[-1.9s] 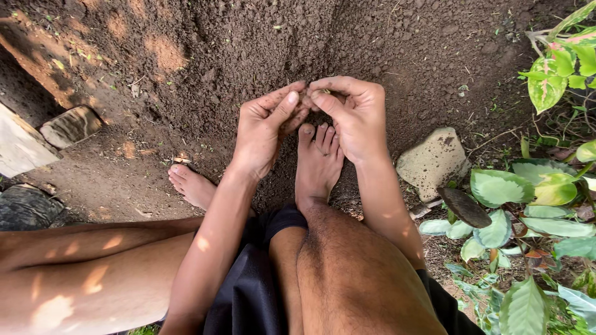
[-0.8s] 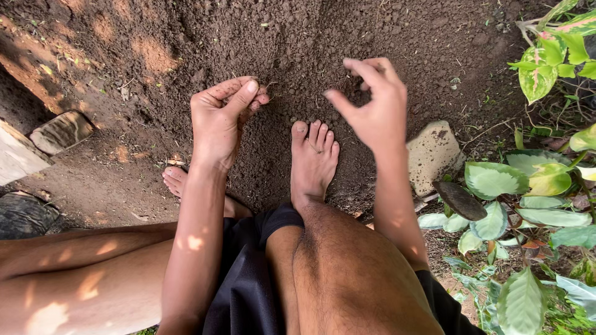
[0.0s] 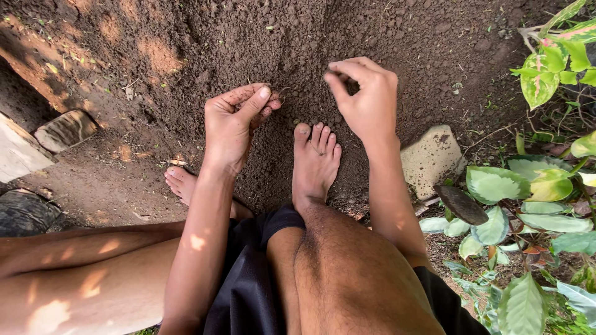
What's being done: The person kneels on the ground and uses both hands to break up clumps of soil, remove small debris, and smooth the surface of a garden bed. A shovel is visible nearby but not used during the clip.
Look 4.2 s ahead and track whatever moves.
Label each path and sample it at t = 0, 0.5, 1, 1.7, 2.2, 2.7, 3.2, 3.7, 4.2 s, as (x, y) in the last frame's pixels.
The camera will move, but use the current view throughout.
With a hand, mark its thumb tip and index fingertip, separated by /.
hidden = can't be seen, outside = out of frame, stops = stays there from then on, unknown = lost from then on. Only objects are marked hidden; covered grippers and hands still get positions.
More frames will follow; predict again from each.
small bunch of root debris: (277, 92) (294, 93) (190, 98) hidden hidden hidden hidden hidden hidden
loose brown soil: (263, 51) (263, 51) (263, 51) (263, 51) (243, 47) (268, 21) (233, 23) (226, 48) (226, 48)
left hand: (264, 91)/(267, 85) (282, 89)/(297, 83) (181, 88)/(184, 92) (246, 124)/(189, 122) (263, 61)/(249, 43) (186, 10)/(194, 26) (187, 16)/(211, 18) (269, 51)/(248, 14) (266, 46)/(264, 41)
right hand: (328, 77)/(330, 66) (299, 98)/(300, 90) (314, 77)/(330, 41) (321, 74)/(363, 12) (298, 36)/outside unknown

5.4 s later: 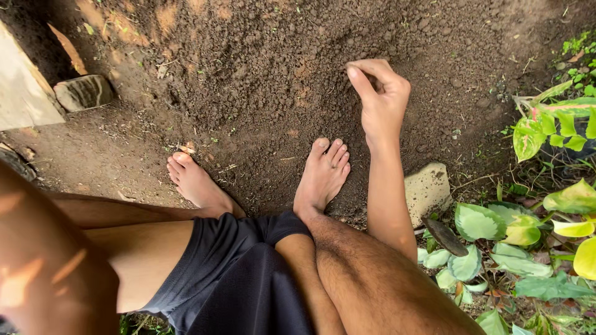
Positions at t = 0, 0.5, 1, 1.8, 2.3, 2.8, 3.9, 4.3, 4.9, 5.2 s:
loose brown soil: (312, 51) (312, 51) (277, 15) (318, 58) (339, 47) (392, 39) (351, 57) stops
tiny brown twig: hidden hidden hidden hidden hidden hidden (325, 96) (325, 96) (335, 94) (347, 85)
right hand: (350, 72)/(351, 64) (311, 46)/(320, 5) unknown

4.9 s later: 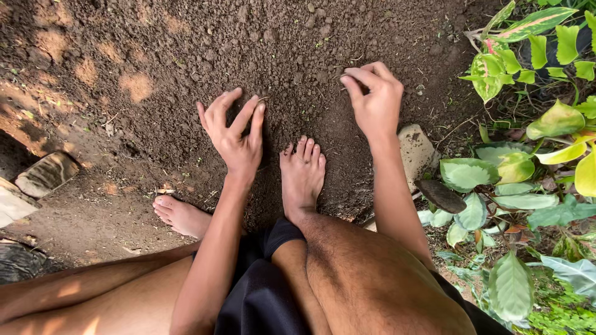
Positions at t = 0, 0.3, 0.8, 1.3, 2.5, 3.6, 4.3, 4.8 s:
loose brown soil: (275, 51) (275, 51) (275, 51) (275, 51) (275, 51) (275, 51) (275, 51) (267, 80)
tiny brown twig: (263, 99) (263, 91) (285, 95) (278, 91) (282, 94) hidden hidden hidden
left hand: (261, 107)/(255, 97) (263, 97)/(259, 87) (282, 104)/(279, 93) (277, 99)/(274, 88) (278, 102)/(277, 91) outside (229, 138)/(185, 116) (253, 101)/(239, 81)
right hand: (346, 78)/(351, 66) (358, 70)/(361, 58) (343, 79)/(345, 60) (366, 79)/(366, 71) (336, 87)/(341, 80) (220, 225)/(182, 194) (301, 83)/(301, 36) (297, 80)/(285, 46)

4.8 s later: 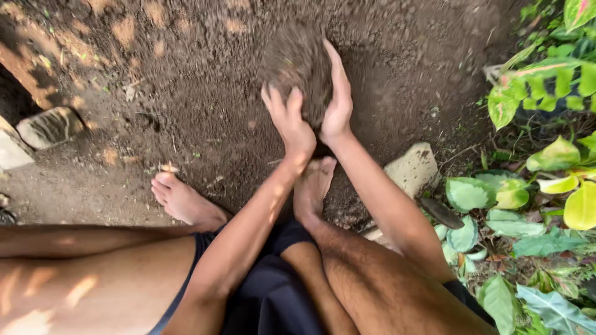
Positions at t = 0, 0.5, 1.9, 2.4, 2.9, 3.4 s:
loose brown soil: (298, 70) (300, 40) (279, 38) stops
left hand: (294, 77)/(281, 59) (194, 20)/outside (254, 87)/(250, 84) (271, 92)/(260, 86) (269, 86)/(267, 87) (293, 68)/(280, 47)

